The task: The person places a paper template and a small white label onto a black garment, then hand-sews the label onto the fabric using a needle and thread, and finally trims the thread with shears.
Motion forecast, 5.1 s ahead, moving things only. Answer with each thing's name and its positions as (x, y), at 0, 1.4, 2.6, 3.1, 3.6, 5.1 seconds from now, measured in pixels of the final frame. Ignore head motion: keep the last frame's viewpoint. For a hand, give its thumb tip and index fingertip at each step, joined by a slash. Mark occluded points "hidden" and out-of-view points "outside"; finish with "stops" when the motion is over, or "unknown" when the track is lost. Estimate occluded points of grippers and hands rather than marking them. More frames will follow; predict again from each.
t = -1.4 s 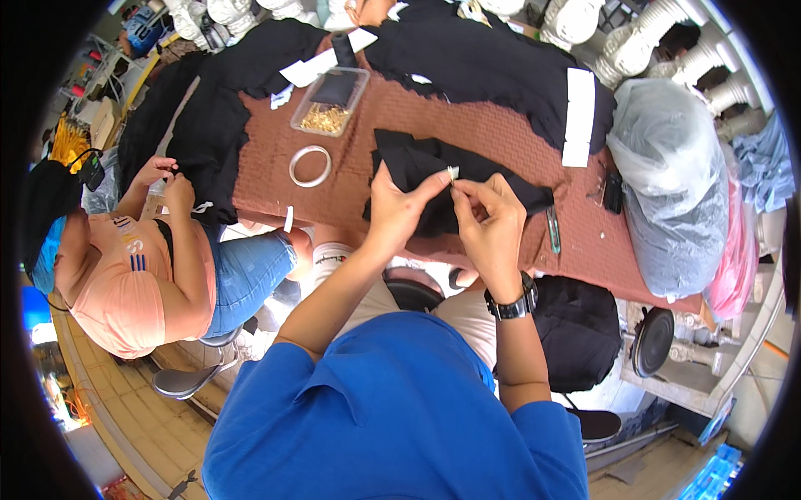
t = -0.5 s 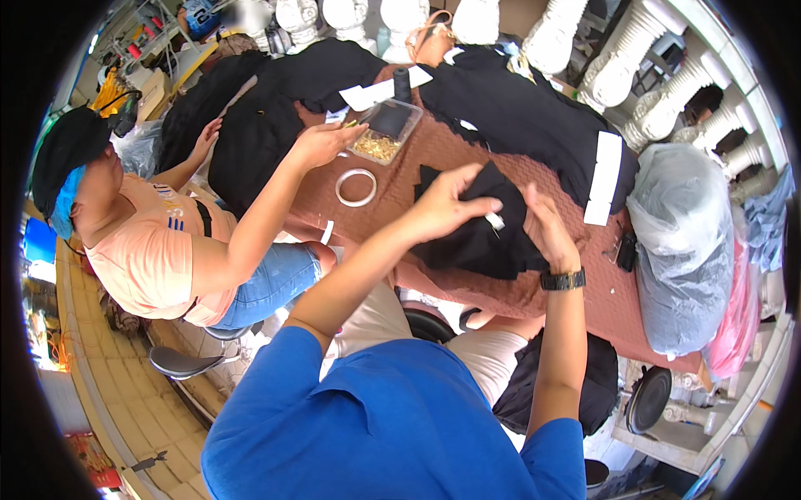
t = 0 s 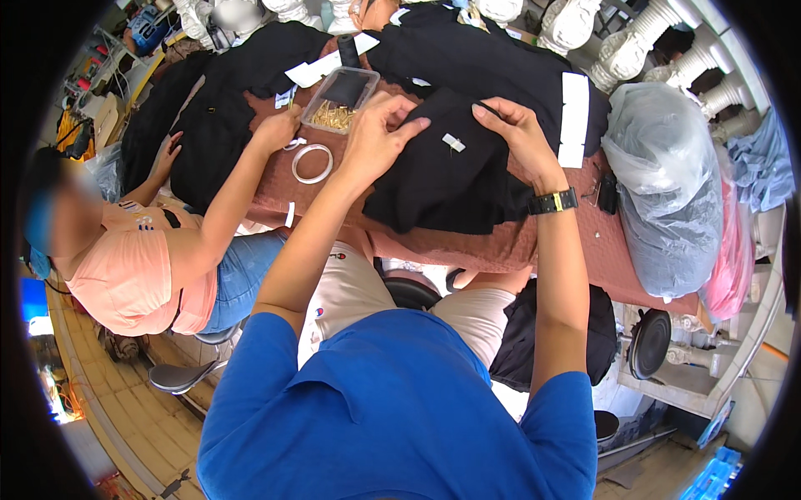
black garment: (451, 172) (436, 186) (447, 187) (442, 186) (449, 185) (450, 174)
left hand: (425, 121)/(416, 118) (429, 209)/(428, 198) (463, 230)/(437, 226) (465, 218)/(457, 221) (442, 158)/(450, 160) (437, 168)/(438, 182)
right hand: (476, 113)/(469, 112) (446, 189)/(450, 187) (303, 329)/(293, 316) (299, 358)/(294, 348) (322, 354)/(315, 346) (446, 201)/(449, 190)

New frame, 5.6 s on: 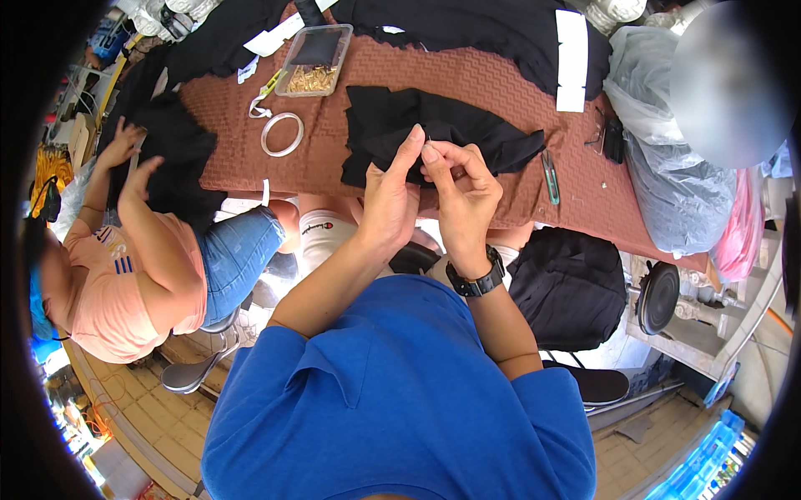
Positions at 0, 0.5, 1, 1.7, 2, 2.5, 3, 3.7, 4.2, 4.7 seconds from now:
sewing needle: (427, 139) (427, 140) (426, 141) (427, 138) (436, 136) (442, 142) (443, 143) (436, 149) (454, 153) (455, 156)
left hand: (405, 133)/(436, 149) (414, 133)/(427, 153) (410, 136)/(427, 150) (413, 138)/(424, 153) (408, 134)/(434, 139) (407, 147)/(427, 166) (407, 145)/(430, 173) (419, 149)/(434, 146) (448, 167)/(450, 164) (448, 167)/(449, 175)
right hand: (426, 155)/(427, 143) (426, 156)/(427, 144) (426, 156)/(426, 145) (432, 151)/(429, 146) (454, 150)/(461, 149) (432, 174)/(443, 166) (435, 168)/(446, 158) (457, 155)/(458, 153) (468, 145)/(468, 143) (462, 145)/(465, 145)

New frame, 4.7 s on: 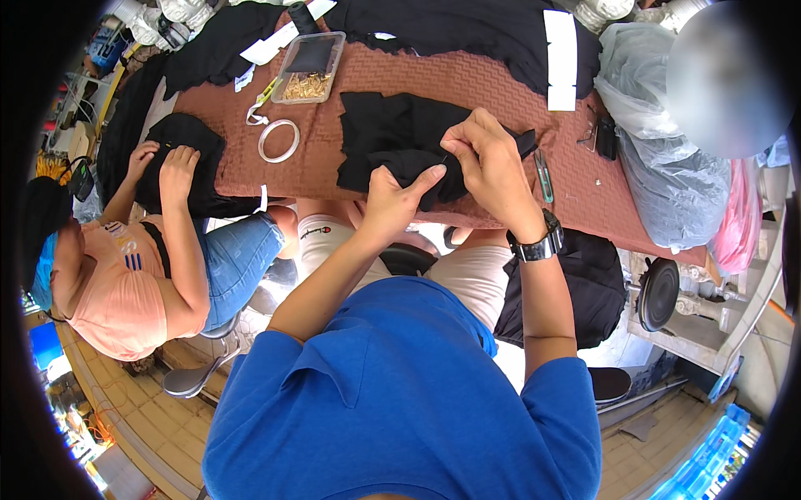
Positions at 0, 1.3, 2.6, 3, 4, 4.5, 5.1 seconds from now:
green thread snips: (543, 176) (543, 176) (543, 176) (543, 176) (546, 175) (431, 194) (405, 204)
left hand: (440, 168)/(441, 176) (430, 151)/(437, 152) (431, 182)/(428, 184) (419, 158)/(419, 163) (408, 159)/(405, 160) (397, 159)/(402, 163) (400, 163)/(405, 169)
right hand: (452, 145)/(456, 145) (443, 148)/(443, 143) (600, 6)/(591, 13) (523, 39)/(517, 42) (546, 183)/(557, 184) (425, 203)/(410, 194) (414, 185)/(388, 206)

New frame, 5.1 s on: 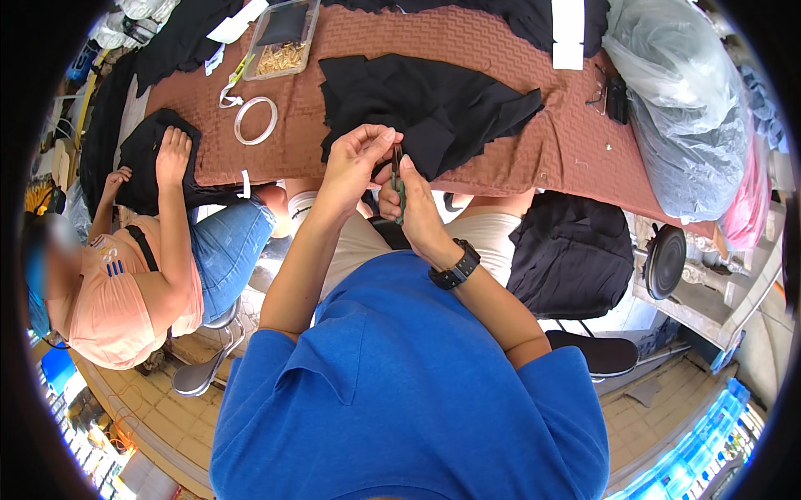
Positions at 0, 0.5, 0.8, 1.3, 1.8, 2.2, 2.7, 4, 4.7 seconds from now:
green thread snips: (398, 181) (403, 177) (405, 176) (408, 178) (409, 173) (438, 183) (572, 148) stops
left hand: (391, 132)/(397, 137) (395, 134)/(403, 142) (396, 134)/(403, 143) (399, 132)/(411, 140) (398, 132)/(409, 142) (385, 125)/(393, 128) (400, 126)/(401, 130) (225, 192)/(232, 189) (406, 139)/(415, 104)
right hand: (408, 156)/(380, 180) (411, 150)/(390, 172) (413, 147)/(394, 171) (420, 152)/(397, 175) (420, 145)/(399, 170) (450, 148)/(430, 165) (429, 135)/(437, 104) (495, 131)/(494, 128) (439, 162)/(431, 149)

